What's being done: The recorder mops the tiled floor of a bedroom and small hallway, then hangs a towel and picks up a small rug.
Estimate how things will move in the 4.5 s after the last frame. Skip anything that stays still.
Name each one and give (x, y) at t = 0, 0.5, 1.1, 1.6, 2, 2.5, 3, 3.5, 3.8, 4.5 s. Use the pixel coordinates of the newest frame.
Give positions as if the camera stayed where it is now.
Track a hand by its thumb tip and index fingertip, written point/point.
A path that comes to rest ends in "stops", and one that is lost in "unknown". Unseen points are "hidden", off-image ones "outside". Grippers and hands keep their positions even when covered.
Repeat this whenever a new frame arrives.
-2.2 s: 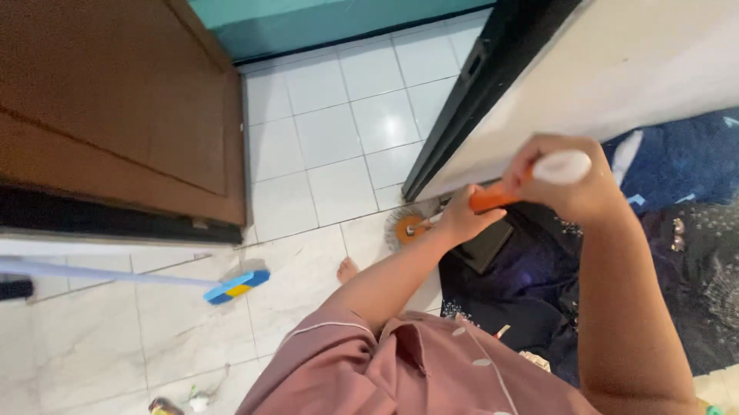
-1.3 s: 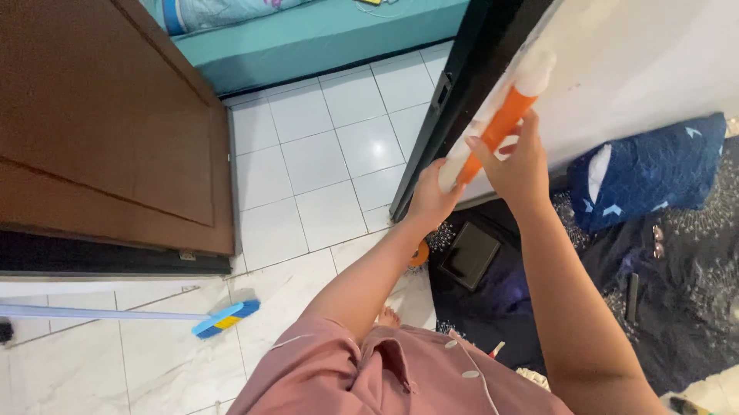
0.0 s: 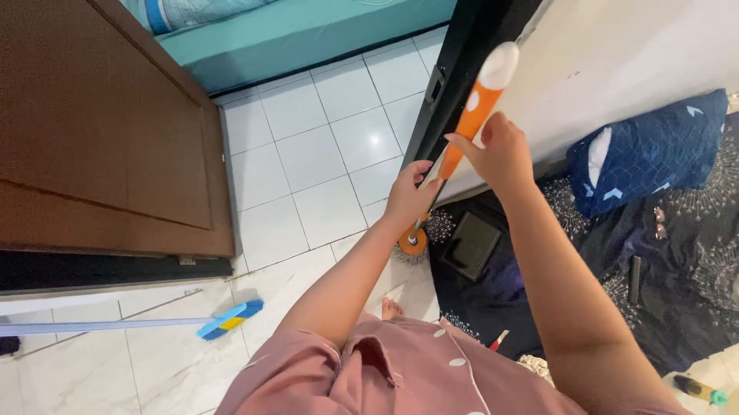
blue broom with lavender handle: (104, 325) (104, 325) (104, 325) (104, 325) (104, 325) (104, 325) (104, 325) outside outside outside
left hand: (440, 182)/(430, 164) (434, 179)/(424, 161) (424, 185)/(415, 170) (421, 184)/(414, 170) (334, 176)/(322, 160) (71, 318)/(55, 317) (36, 347)/(13, 360) outside outside outside
right hand: (451, 143)/(484, 136) (461, 149)/(500, 112) (447, 145)/(470, 117) (453, 164)/(492, 132) (336, 186)/(345, 167) (91, 316)/(96, 297) outside outside outside outside

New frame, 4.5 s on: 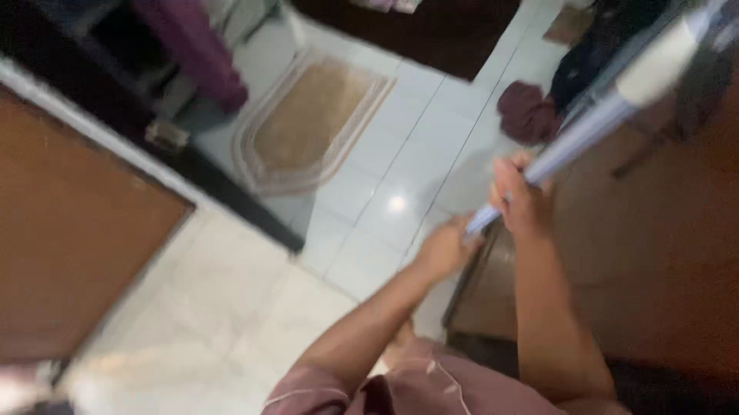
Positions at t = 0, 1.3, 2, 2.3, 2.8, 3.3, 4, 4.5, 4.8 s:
blue broom with lavender handle: (497, 207) (536, 189) (580, 181) (567, 170) (567, 170) hidden hidden hidden hidden
dusty pink towel: (528, 112) (528, 112) (528, 112) (528, 112) (528, 112) (528, 112) (537, 92) outside outside
left hand: (480, 239)/(474, 211) (509, 179)/(529, 172) (517, 171)/(532, 163) (502, 137)/(515, 129) (484, 59)/(491, 55) (513, 55)/(517, 54) (480, 89)/(483, 90) outside outside
right hand: (504, 165)/(512, 174) (573, 178)/(580, 179) (564, 175)/(610, 199) (523, 130)/(557, 119) (511, 58)/(519, 58) (528, 78)/(529, 80) (526, 91)/(523, 95) outside/(585, 1) outside

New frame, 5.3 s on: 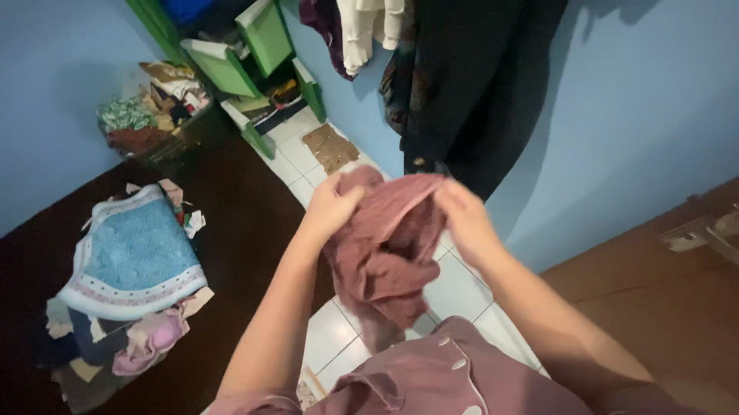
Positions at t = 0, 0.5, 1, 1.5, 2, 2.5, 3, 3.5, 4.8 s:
dusty pink towel: (387, 248) (475, 211) outside outside outside (537, 39) hidden hidden hidden
brown plastic package: (330, 149) (330, 149) (330, 149) (330, 149) (330, 149) (330, 149) (330, 149) (330, 149) (317, 196)
left hand: (363, 190)/(351, 183) (427, 145)/(449, 106) outside unknown
right hand: (431, 193)/(422, 191) (533, 118)/(539, 105) outside unknown

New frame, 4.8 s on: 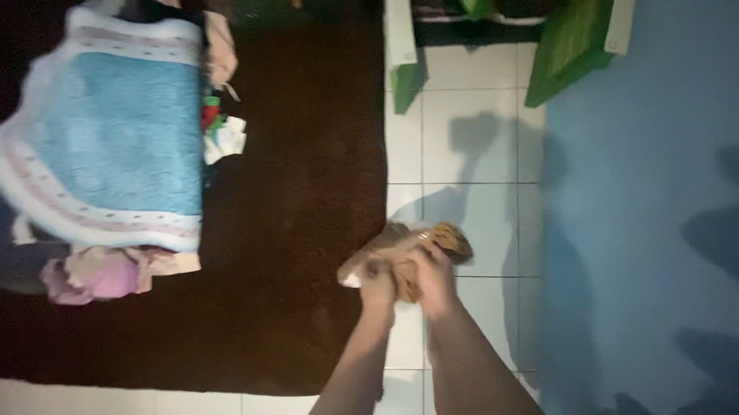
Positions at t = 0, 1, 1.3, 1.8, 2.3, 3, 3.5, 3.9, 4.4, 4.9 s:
brown plastic package: (404, 256) (299, 142) stops
small beige patterned rug: hidden outside outside outside outside outside outside outside outside (265, 253)
left hand: (384, 261)/(374, 260) outside outside outside outside outside unknown
right hand: (408, 249)/(408, 244) outside outside outside outside outside outside outside outside unknown

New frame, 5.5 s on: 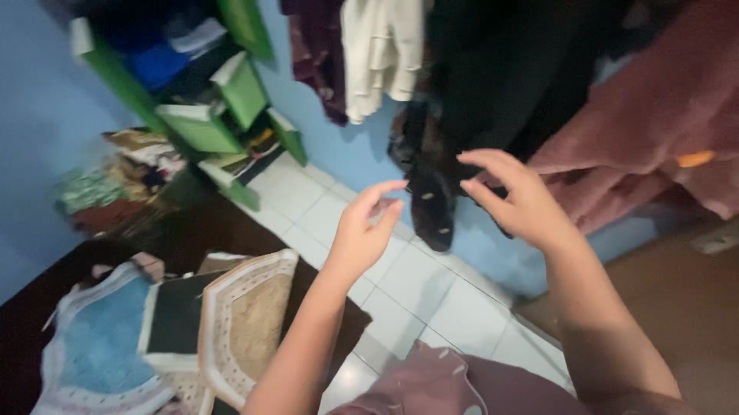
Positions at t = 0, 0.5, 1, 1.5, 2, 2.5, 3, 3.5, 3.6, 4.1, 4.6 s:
blue broom with lavender handle: outside outside outside outside outside outside outside outside outside (598, 267) outside
left hand: (399, 210)/(401, 189) (520, 112)/(526, 92) (535, 76)/(544, 55) (449, 98)/(447, 81) (471, 132)/(470, 115) (457, 182)/(464, 170) (500, 226)/(509, 221) (581, 294)/(586, 285) (593, 296)/(597, 286) (610, 308)/(596, 294) outside

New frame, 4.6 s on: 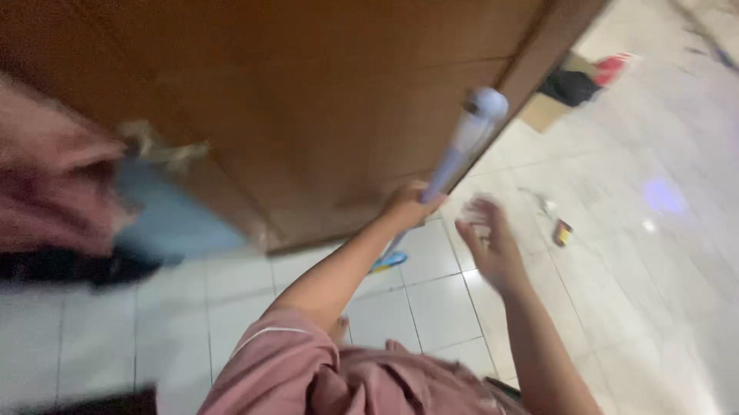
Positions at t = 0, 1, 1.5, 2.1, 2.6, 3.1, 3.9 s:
blue broom with lavender handle: (430, 194) outside outside outside outside outside (90, 20)
left hand: (447, 200)/(434, 206) (281, 215)/(282, 205) (154, 122)/(157, 119) (85, 37)/(83, 32) (127, 16)/(122, 32) (166, 72)/(177, 73) (251, 156)/(242, 169)
right hand: (460, 225)/(475, 201) (167, 214)/(206, 219) (102, 87)/(121, 100) (45, 11)/(45, 9) (140, 22)/(150, 27) (100, 25)/(100, 28) (159, 99)/(154, 107)

